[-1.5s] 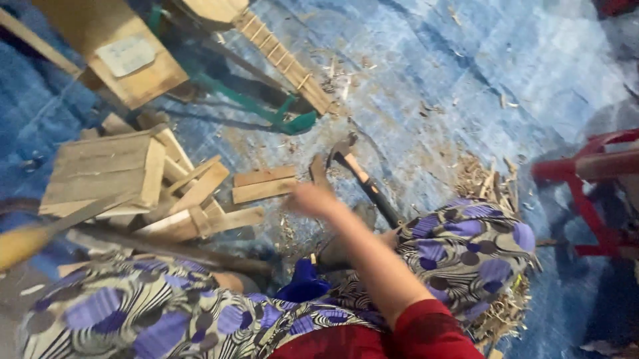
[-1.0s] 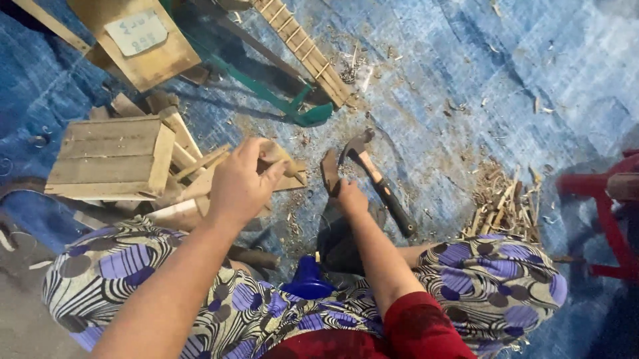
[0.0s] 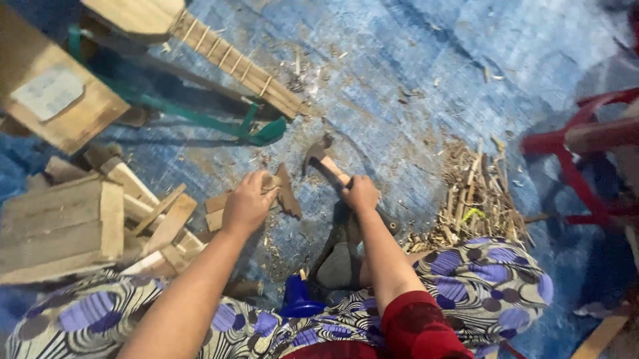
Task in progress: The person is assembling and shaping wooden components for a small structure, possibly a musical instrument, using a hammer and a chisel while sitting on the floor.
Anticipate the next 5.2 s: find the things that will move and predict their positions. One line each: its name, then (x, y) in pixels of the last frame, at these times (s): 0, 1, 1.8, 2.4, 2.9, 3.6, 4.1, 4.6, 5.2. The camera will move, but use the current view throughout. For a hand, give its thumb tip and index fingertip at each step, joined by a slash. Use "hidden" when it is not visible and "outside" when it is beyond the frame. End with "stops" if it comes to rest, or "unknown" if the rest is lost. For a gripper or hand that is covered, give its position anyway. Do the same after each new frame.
claw hammer: (347, 182) (426, 250) (394, 224) (348, 214) (339, 196) (351, 219) (331, 206) (372, 197) (377, 193)
chisel with yellow wooden handle: (271, 183) (271, 172) (263, 164) (282, 169) (299, 164) (295, 165) (288, 168) (284, 162) (287, 168)
left hand: (276, 191)/(266, 177) (281, 172)/(267, 160) (276, 170)/(261, 165) (288, 174)/(279, 165) (306, 174)/(295, 169) (300, 171)/(291, 162) (296, 170)/(285, 164) (296, 169)/(280, 163) (297, 175)/(284, 167)
right hand: (345, 192)/(353, 184) (384, 254)/(376, 252) (369, 237)/(369, 224) (340, 228)/(325, 225) (342, 211)/(327, 207) (340, 223)/(346, 198) (325, 218)/(318, 214) (373, 207)/(345, 203) (378, 202)/(353, 198)

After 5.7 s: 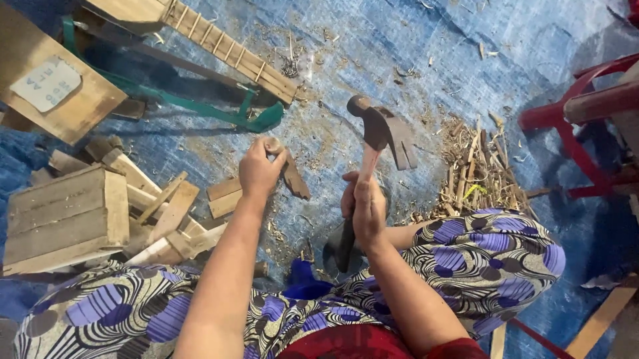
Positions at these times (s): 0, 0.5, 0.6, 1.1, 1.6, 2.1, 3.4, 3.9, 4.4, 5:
claw hammer: (366, 172) (366, 171) (371, 170) (413, 197) (344, 191) (349, 184) (364, 167) (360, 170) (332, 184) (328, 182)
chisel with yellow wooden handle: (273, 148) (270, 144) (268, 145) (280, 150) (292, 155) (290, 146) (286, 144) (288, 145) (293, 153) (293, 151)
left hand: (287, 153)/(269, 144) (283, 149)/(267, 138) (283, 150)/(267, 138) (288, 154)/(275, 142) (296, 157)/(289, 144) (297, 151)/(284, 145) (299, 151)/(283, 144) (299, 151)/(283, 146) (302, 159)/(292, 151) (302, 158)/(290, 154)
right hand: (368, 181)/(344, 179) (359, 181)/(337, 180) (357, 182)/(335, 181) (326, 208)/(320, 193) (328, 200)/(327, 203) (332, 201)/(328, 200) (354, 181)/(336, 191) (351, 184)/(333, 193) (323, 191)/(322, 201) (322, 191)/(321, 205)

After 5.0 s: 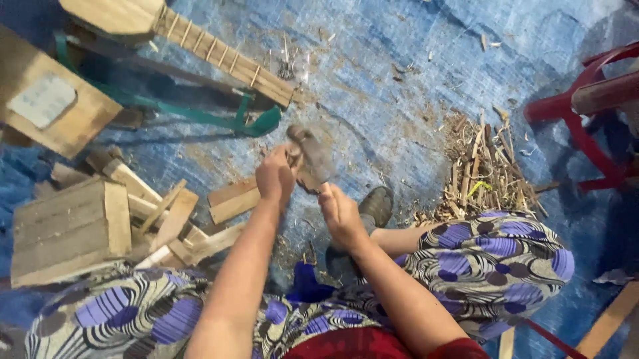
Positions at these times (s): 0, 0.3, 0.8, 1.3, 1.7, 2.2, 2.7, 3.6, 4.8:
claw hammer: (321, 184) (334, 183) (339, 180) (327, 185) stops
chisel with yellow wooden handle: (294, 155) (230, 139) outside outside outside outside outside outside (131, 227)
dark curved wood piece: (307, 182) (307, 182) (307, 182) (272, 179) (263, 177) (226, 200) (229, 201) (253, 196) (251, 192)
left hand: (303, 160)/(291, 158) (256, 137)/(242, 137) (74, 245)/(39, 218) (73, 284)/(31, 264) (60, 306)/(12, 282) (69, 303)/(25, 278) (84, 285)/(45, 268) (105, 255)/(65, 240) (234, 191)/(217, 177)
right hand: (323, 194)/(322, 208) (329, 181)/(329, 190) (339, 176)/(350, 173) (297, 186)/(296, 164) (288, 187)/(291, 160) (254, 213)/(252, 183) (254, 214)/(248, 175) (285, 202)/(264, 166) (288, 196)/(296, 175)

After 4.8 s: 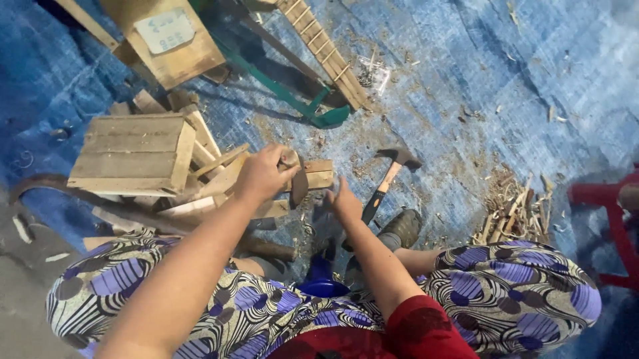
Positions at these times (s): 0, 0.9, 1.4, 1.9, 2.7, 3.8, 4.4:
claw hammer: (379, 193) (385, 188) (379, 188) (379, 186) (367, 207) stops
chisel with yellow wooden handle: (289, 160) (319, 155) (316, 155) (271, 145) (353, 167) (324, 178) (324, 178)
long-handled billhook: (150, 217) (150, 217) (150, 217) (150, 217) (150, 217) (130, 231) outside
left hand: (299, 168)/(286, 151) (300, 167)/(285, 160) (299, 168)/(287, 159) (281, 153)/(265, 158) (86, 190)/(71, 171) outside outside
right hand: (329, 193)/(341, 176) (365, 195)/(391, 180) (363, 192)/(378, 187) (358, 182)/(372, 173) (358, 182)/(358, 178) (244, 256)/(258, 242) (255, 246)/(249, 219)

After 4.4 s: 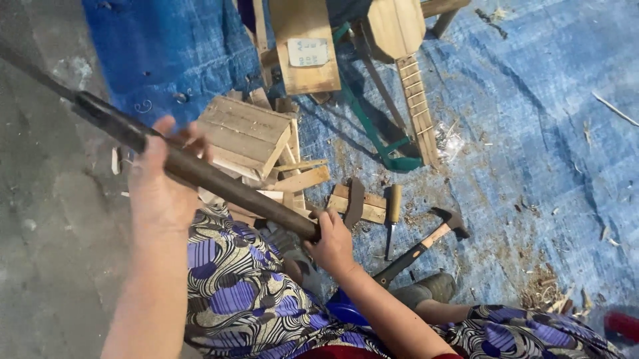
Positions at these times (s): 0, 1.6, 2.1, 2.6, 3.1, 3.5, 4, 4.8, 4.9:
long-handled billhook: (170, 160) hidden hidden (552, 312) (546, 313) (585, 335) outside outside outside
slatted wooden box: (243, 138) (225, 128) (190, 126) (199, 117) stops
dark metal chisel: hidden (250, 261) (250, 261) (250, 261) (250, 261) (243, 237) (244, 180) (238, 163) (238, 163)
left hand: (160, 140)/(161, 131) (217, 136)/(219, 146) (198, 148)/(198, 158) (216, 191)/(206, 201) (236, 236)/(230, 238) (228, 214)/(221, 214) (238, 163)/(229, 152) (334, 204)/(332, 204) (336, 218)/(336, 215)

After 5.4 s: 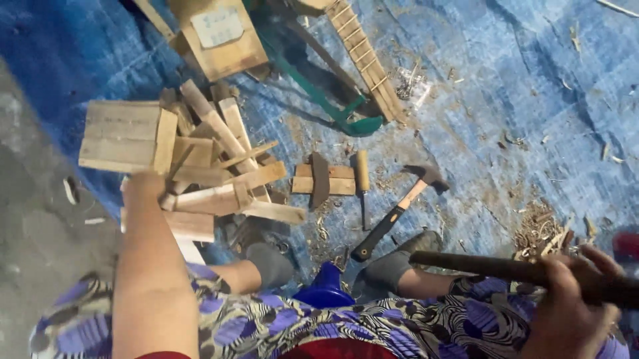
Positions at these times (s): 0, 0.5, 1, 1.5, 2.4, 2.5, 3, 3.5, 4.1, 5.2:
claw hammer: (399, 208) (399, 208) (399, 208) (399, 208) (392, 192) (390, 198) (401, 187) (387, 178) (370, 198) (354, 207)
long-handled billhook: (569, 279) (581, 195) (391, 87) (387, 51) (398, 41) stops
dark metal chisel: (177, 168) (193, 179) (221, 200) (289, 233) (283, 134) (289, 134) (300, 144) (315, 157) (320, 164) (322, 165)
left hand: (160, 178)/(150, 183) (189, 207)/(181, 202) (219, 218)/(222, 188) (286, 258)/(296, 253) (297, 155)/(291, 142) (301, 155)/(296, 142) (305, 163)/(312, 146) (315, 173)/(327, 159) (321, 179)/(332, 163) (326, 172)/(331, 159)
right hand: (552, 263)/(582, 249) (479, 233)/(485, 228) (399, 162)/(414, 154) (400, 96)/(410, 86) (394, 189)/(422, 191) (390, 196)/(417, 197) (400, 180)/(402, 185) (381, 190)/(376, 179) (368, 208)/(358, 207) (351, 215)/(355, 213)

